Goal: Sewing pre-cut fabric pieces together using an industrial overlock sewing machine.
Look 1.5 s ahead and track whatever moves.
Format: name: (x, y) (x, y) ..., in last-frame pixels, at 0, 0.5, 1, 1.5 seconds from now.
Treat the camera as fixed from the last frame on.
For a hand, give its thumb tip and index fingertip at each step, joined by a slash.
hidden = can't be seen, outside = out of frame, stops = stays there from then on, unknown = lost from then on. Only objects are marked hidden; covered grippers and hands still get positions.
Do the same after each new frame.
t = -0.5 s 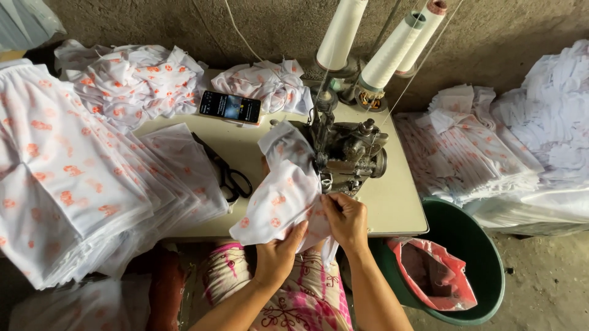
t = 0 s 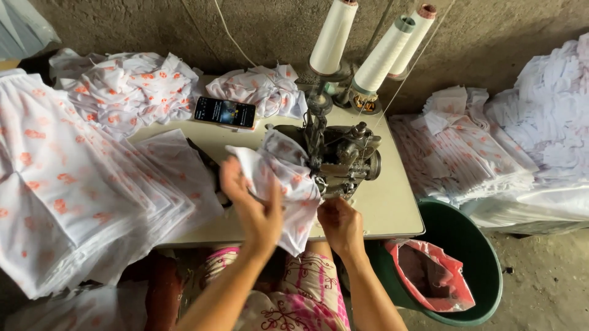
left hand: (275, 176)/(228, 158) (303, 208)/(295, 209) (228, 141)/(202, 131) (204, 104)/(183, 97)
right hand: (318, 210)/(319, 208) (307, 215)/(311, 214) (300, 224)/(300, 207) (307, 220)/(305, 204)

